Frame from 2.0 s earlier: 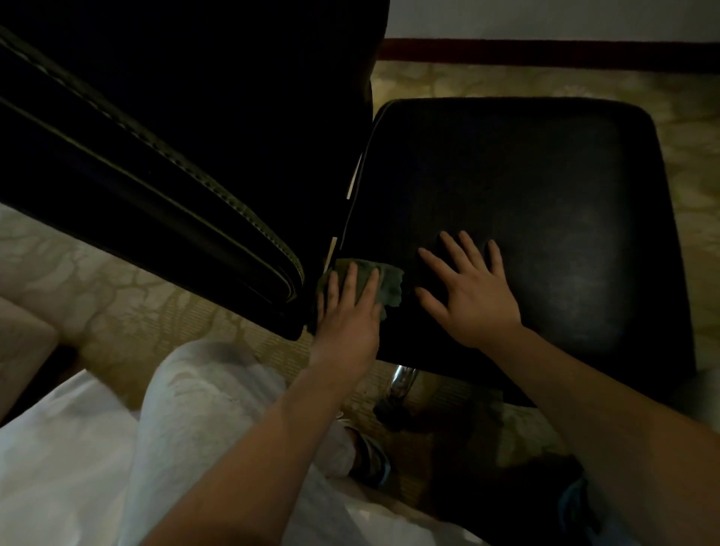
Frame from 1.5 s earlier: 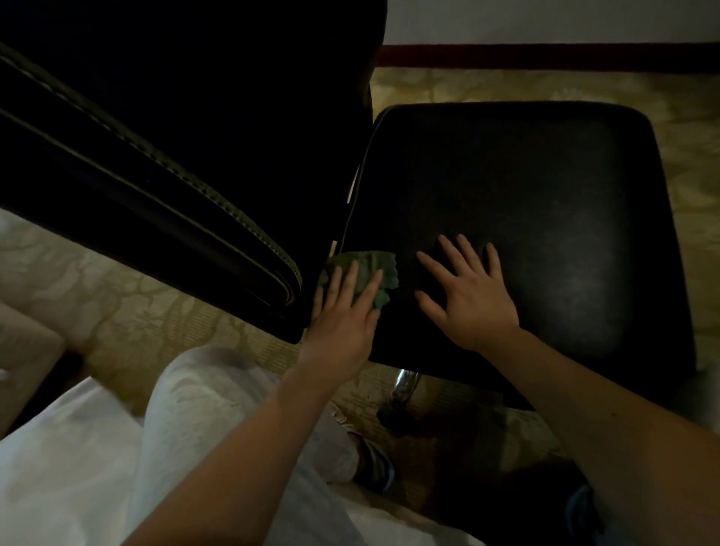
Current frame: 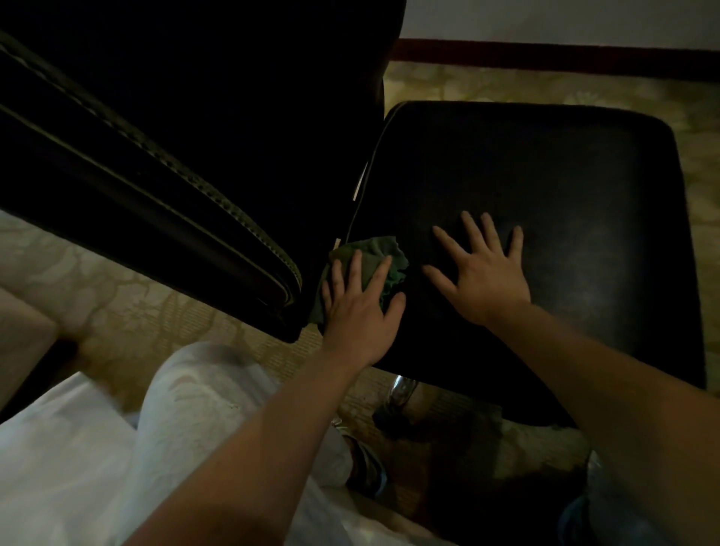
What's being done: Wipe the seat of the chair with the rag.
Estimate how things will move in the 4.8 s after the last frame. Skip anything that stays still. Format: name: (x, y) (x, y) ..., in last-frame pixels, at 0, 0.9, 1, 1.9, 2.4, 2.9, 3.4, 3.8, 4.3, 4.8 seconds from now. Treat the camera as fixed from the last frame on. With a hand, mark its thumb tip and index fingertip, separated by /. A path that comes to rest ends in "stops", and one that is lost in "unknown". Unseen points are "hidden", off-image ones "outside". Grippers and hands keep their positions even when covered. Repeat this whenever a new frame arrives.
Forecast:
green rag: (361, 276) (365, 263) (367, 256) (373, 241) (367, 263) (378, 227) (374, 242) (379, 218) (374, 235) (379, 218)
left hand: (399, 291)/(387, 252) (401, 280)/(389, 241) (402, 271)/(390, 234) (409, 256)/(394, 220) (408, 283)/(387, 243) (411, 241)/(392, 209) (409, 256)/(392, 222) (414, 229)/(394, 203) (414, 246)/(394, 218) (420, 228)/(395, 201)
right hand: (428, 266)/(438, 225) (426, 268)/(436, 225) (426, 267)/(435, 224) (426, 265)/(437, 222) (426, 266)/(437, 223) (424, 267)/(435, 224) (430, 241)/(438, 203) (429, 240)/(437, 202) (428, 225)/(438, 187) (428, 225)/(440, 187)

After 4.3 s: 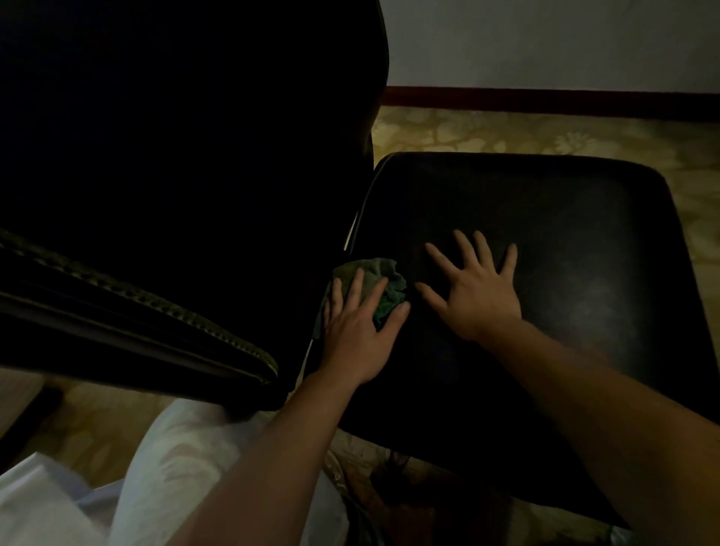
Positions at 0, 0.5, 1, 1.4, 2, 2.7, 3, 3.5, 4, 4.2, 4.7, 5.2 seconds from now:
green rag: (363, 293) (368, 274) (369, 272) (372, 263) (375, 253) (377, 252) (379, 243) (380, 241) (379, 251) (382, 242) (385, 237) (387, 219)
left hand: (404, 305)/(384, 273) (410, 285)/(385, 255) (414, 285)/(388, 253) (414, 277)/(388, 246) (417, 261)/(392, 235) (418, 255)/(398, 236) (420, 252)/(398, 229) (421, 241)/(401, 225) (425, 257)/(400, 237) (419, 242)/(403, 224) (424, 248)/(400, 223) (436, 220)/(405, 204)
right hand: (419, 282)/(429, 241) (419, 283)/(431, 241) (421, 270)/(430, 232) (423, 268)/(433, 233) (423, 267)/(439, 232) (423, 267)/(438, 232) (423, 268)/(438, 232) (423, 269)/(437, 232) (436, 244)/(448, 207) (433, 244)/(446, 207) (434, 236)/(445, 202) (441, 218)/(450, 189)

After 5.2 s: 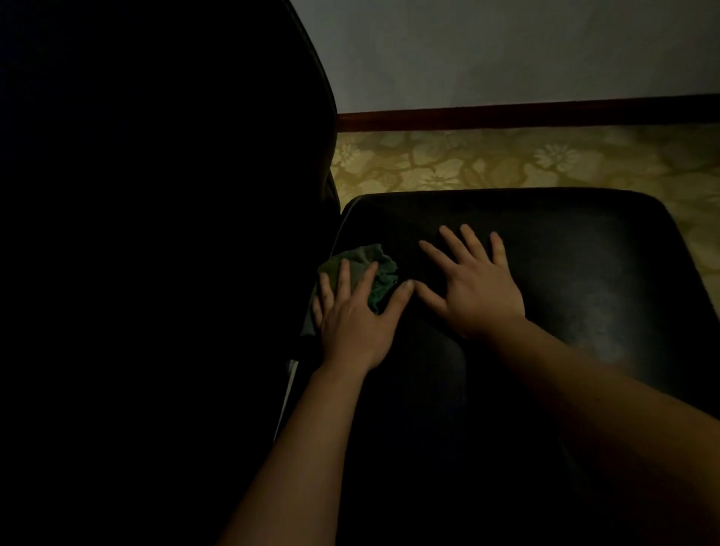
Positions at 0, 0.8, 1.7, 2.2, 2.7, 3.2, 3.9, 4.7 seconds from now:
green rag: (352, 284) (358, 271) (359, 261) (358, 277) (359, 258) (356, 275) (358, 255) (366, 233)
left hand: (408, 284)/(373, 260) (406, 270)/(380, 251) (411, 260)/(381, 242) (380, 275)/(380, 258) (387, 257)/(381, 230) (378, 279)/(370, 250) (383, 260)/(373, 232) (386, 236)/(381, 208)
right hand: (414, 280)/(424, 239) (414, 279)/(425, 240) (415, 279)/(425, 241) (416, 277)/(425, 240) (417, 278)/(424, 240) (415, 278)/(422, 240) (417, 279)/(422, 237) (412, 257)/(417, 220)

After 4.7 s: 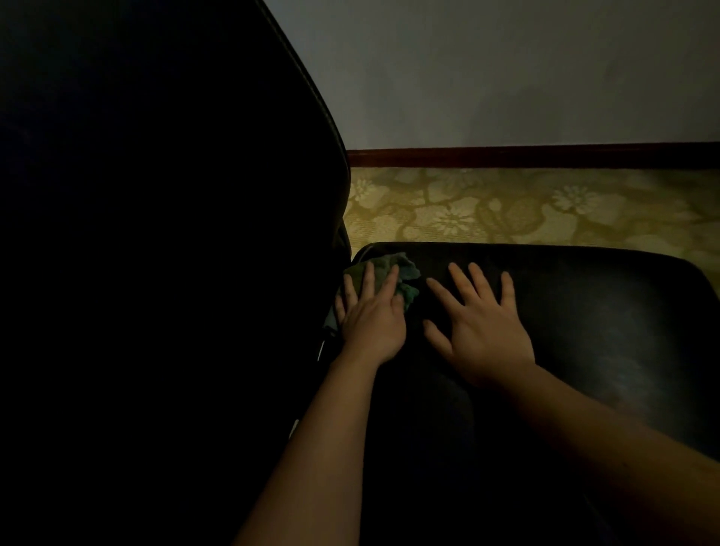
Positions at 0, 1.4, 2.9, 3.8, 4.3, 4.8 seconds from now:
green rag: (376, 286) (375, 283) (397, 255) (400, 457) outside outside
left hand: (397, 292)/(392, 261) (392, 289)/(387, 259) (397, 256)/(419, 247) (434, 492)/(436, 431) outside outside
right hand: (424, 319)/(430, 276) (427, 301)/(433, 261) (430, 305)/(437, 280) outside/(522, 525) outside outside

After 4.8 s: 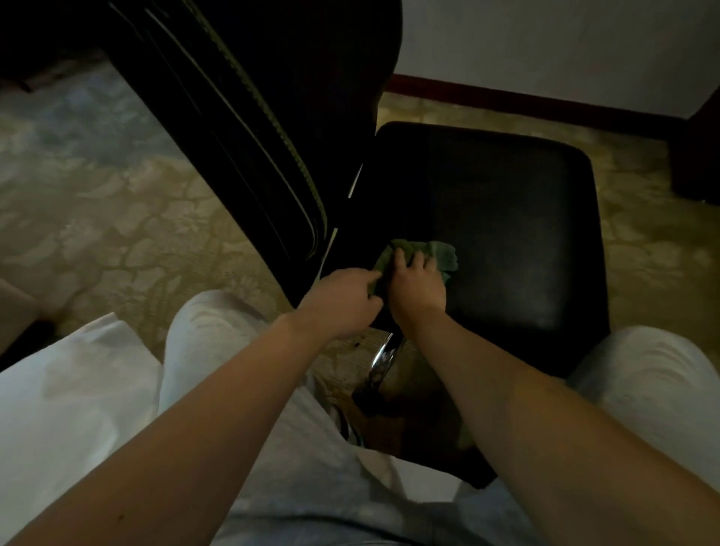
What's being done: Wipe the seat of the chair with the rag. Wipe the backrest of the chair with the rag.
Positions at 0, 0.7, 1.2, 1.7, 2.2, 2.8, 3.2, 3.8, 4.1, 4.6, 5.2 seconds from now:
green rag: (419, 260) (392, 214) (310, 64) outside outside outside outside outside outside outside outside
left hand: (377, 294)/(382, 266) (296, 218)/(303, 182) (63, 31)/outside outside outside outside outside outside outside outside outside
right hand: (394, 285)/(403, 253) (404, 200)/(401, 185) (328, 34)/outside outside outside outside outside outside outside outside outside

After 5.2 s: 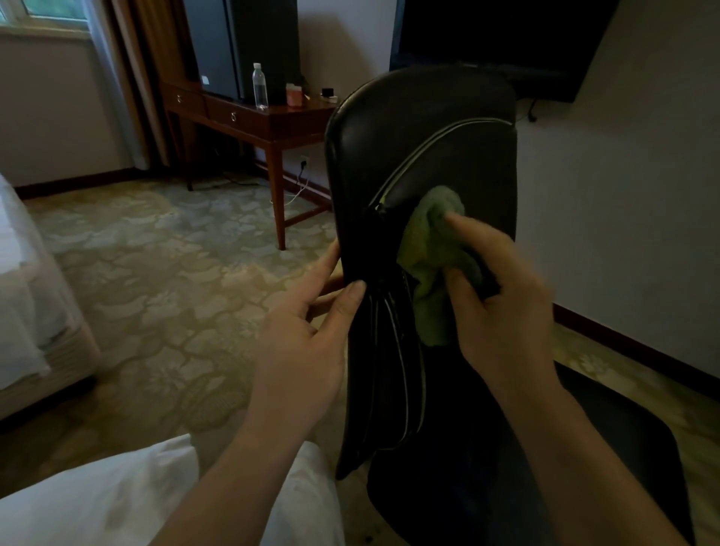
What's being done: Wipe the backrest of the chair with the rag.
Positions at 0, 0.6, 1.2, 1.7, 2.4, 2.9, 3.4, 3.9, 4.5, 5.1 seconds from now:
green rag: (434, 262) (433, 289) (428, 292) (424, 276) (423, 268) (421, 262) (420, 245) (428, 273) (430, 309) (419, 306)
left hand: (356, 287)/(352, 235) (358, 285)/(353, 232) (358, 312)/(342, 240) (364, 313)/(346, 245) (363, 313)/(349, 252) (364, 311)/(348, 249) (363, 313)/(347, 248) (362, 313)/(351, 253) (363, 312)/(349, 251) (360, 327)/(345, 261)
right hand: (451, 274)/(449, 218) (432, 301)/(421, 265) (429, 306)/(414, 273) (425, 292)/(407, 259) (429, 290)/(410, 255) (424, 283)/(407, 244) (424, 269)/(411, 225) (433, 291)/(417, 242) (435, 324)/(418, 289) (430, 314)/(416, 287)

